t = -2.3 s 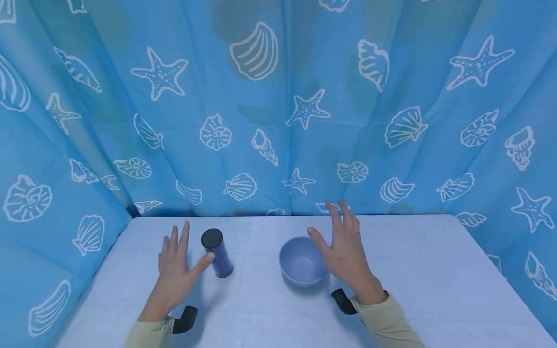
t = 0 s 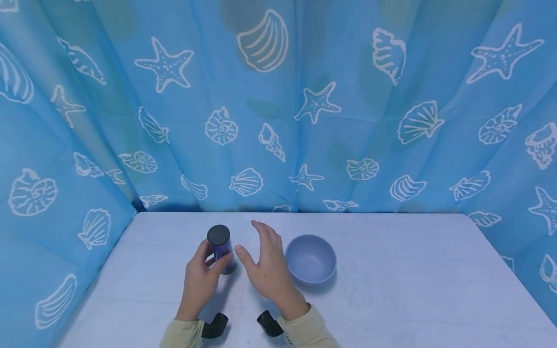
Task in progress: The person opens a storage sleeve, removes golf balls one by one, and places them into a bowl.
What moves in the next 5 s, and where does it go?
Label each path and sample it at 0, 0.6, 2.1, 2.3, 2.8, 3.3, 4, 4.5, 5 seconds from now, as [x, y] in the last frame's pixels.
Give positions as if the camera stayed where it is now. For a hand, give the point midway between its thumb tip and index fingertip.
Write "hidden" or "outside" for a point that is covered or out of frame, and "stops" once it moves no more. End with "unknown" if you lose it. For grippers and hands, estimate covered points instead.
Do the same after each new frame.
round black cap: [218, 235] [222, 233] [240, 239] [242, 241] [245, 244] [246, 246] [244, 246] stops
left hand: [232, 240] [232, 239] [240, 243] stops
right hand: [251, 230] [251, 230] [249, 229] [247, 231] [245, 235] stops

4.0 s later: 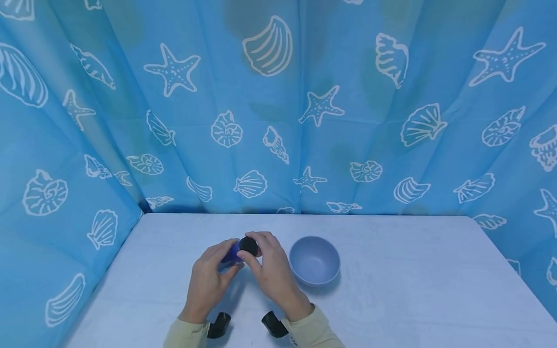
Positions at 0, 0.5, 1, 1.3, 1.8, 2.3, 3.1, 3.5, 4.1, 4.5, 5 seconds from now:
round black cap: [248, 246] [247, 245] [247, 244] [247, 243] [251, 240] [256, 239] [259, 244] [259, 252] [256, 262] stops
right hand: [248, 240] [248, 238] [247, 237] [248, 235] [251, 233] [257, 232] [259, 236] [260, 244] [258, 256] stops

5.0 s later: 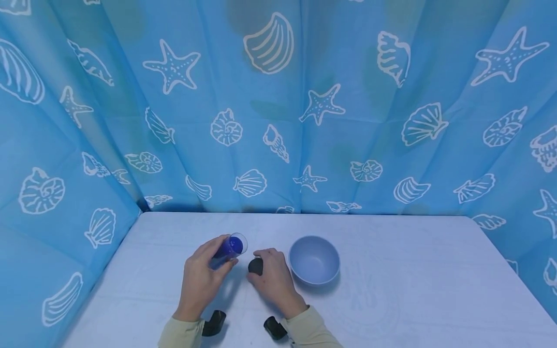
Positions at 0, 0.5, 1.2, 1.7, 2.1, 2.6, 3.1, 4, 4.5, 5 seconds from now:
clear plastic golf ball sleeve: [226, 251] [226, 251] [227, 250] [226, 250] [224, 251] [220, 250] [218, 251] [213, 248] stops
blue golf ball: [234, 246] [234, 246] [234, 246] [234, 247] [235, 247] [236, 248] [236, 249] [233, 249] [249, 252] [250, 251]
right hand: [257, 259] [253, 247] [257, 235] [254, 233] [252, 234] [249, 238] [250, 240] stops

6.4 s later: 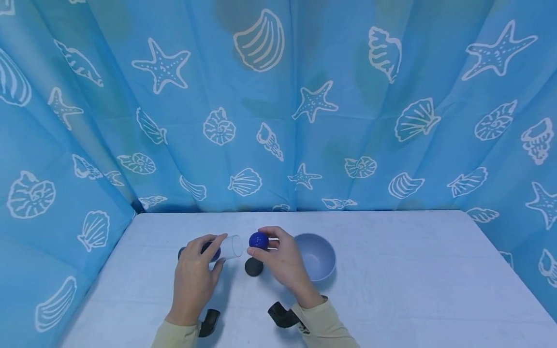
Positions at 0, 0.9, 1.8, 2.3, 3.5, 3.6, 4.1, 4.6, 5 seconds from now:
blue golf ball: [259, 242] [280, 233] [296, 234] [300, 240] [300, 254] [300, 255] [301, 256] [310, 264] [310, 264]
right hand: [260, 235] [281, 229] [295, 231] [299, 236] [299, 252] [299, 253] [299, 252] [297, 240] [294, 230]

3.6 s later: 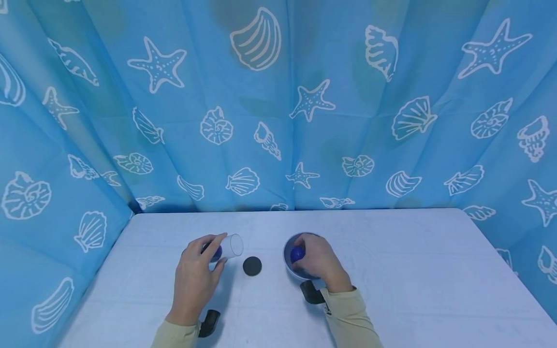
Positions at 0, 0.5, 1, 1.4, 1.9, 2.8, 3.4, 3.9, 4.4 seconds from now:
blue golf ball: [298, 254] [298, 255] [307, 262] stops
right hand: [298, 252] [298, 251] [295, 239] [292, 229] [286, 228] [269, 232] [258, 235] [252, 237] [248, 240]

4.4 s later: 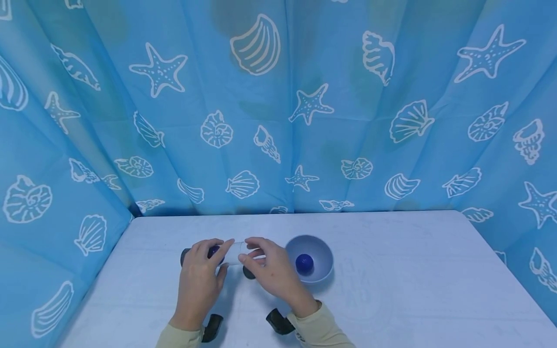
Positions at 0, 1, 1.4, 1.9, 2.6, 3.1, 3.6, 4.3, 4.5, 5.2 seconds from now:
blue golf ball: [215, 253] [213, 252] [213, 251] [239, 254] [241, 253] [243, 250] [250, 245] [261, 242] [264, 242] [277, 240]
right hand: [248, 243] [247, 245] [246, 244] [246, 244] [248, 243] [250, 242] [256, 238] [266, 236] [269, 237] [282, 235]

